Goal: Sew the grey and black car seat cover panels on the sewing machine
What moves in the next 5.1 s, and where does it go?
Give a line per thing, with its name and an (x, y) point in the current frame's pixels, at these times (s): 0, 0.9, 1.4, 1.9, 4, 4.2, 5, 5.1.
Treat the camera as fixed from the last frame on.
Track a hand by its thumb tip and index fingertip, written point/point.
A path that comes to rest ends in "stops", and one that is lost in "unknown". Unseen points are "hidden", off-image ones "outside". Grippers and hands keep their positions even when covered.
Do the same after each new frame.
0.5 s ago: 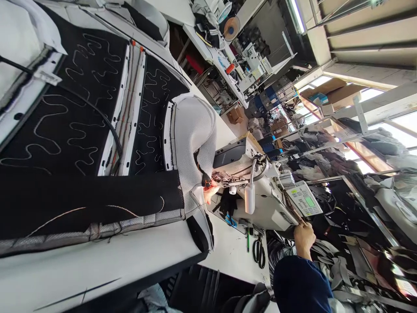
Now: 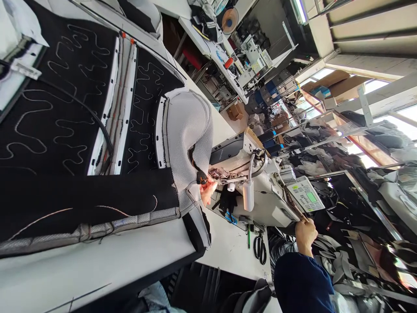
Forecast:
grey and black car seat cover: hidden (104, 125) (102, 125) (98, 128) hidden outside outside outside
right hand: (303, 219)/(299, 220) (302, 219)/(301, 219) (301, 219)/(300, 219) (301, 219)/(298, 219) (304, 234)/(302, 228) (297, 231)/(293, 221) (265, 241)/(258, 229) (265, 240)/(258, 229)

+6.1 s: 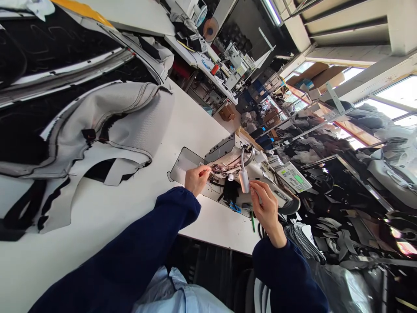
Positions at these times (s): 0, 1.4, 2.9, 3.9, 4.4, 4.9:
thin sewing thread: (212, 170) (222, 168) (223, 167) (195, 187) (179, 198) (179, 198)
left hand: (209, 171)/(211, 175) (221, 169)/(222, 170) (221, 175)/(214, 180) (194, 228)/(181, 228) unknown
right hand: (253, 191)/(247, 185) (254, 184)/(249, 178) (245, 169)/(244, 171) (245, 167)/(241, 167) (242, 169)/(241, 170) (307, 196)/(299, 197)

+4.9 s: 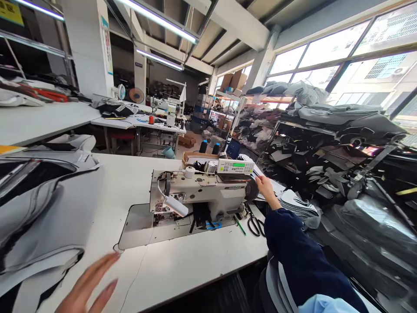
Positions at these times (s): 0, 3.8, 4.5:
thin sewing thread: (140, 265) hidden (137, 246)
right hand: (256, 174)/(255, 178) (254, 185)/(255, 182) (152, 239)/(156, 236)

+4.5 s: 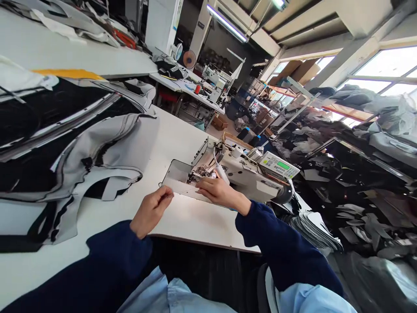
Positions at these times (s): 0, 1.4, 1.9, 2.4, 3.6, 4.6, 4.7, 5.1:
thin sewing thread: (184, 190) (206, 174) (192, 176) (199, 200) (193, 203) (191, 184) (191, 195) (198, 197)
left hand: (174, 196)/(173, 199) (207, 169)/(204, 185) (191, 175)/(182, 184) (200, 205)/(193, 210) (194, 211)/(193, 216) (189, 182)/(185, 186) (188, 194)/(186, 198) (191, 207)/(191, 210)
right hand: (197, 190)/(196, 189) (208, 168)/(210, 172) (205, 181)/(208, 185) (201, 193)/(196, 193) (197, 195)/(191, 187) (198, 189)/(194, 182) (195, 192)/(191, 187) (203, 190)/(200, 193)

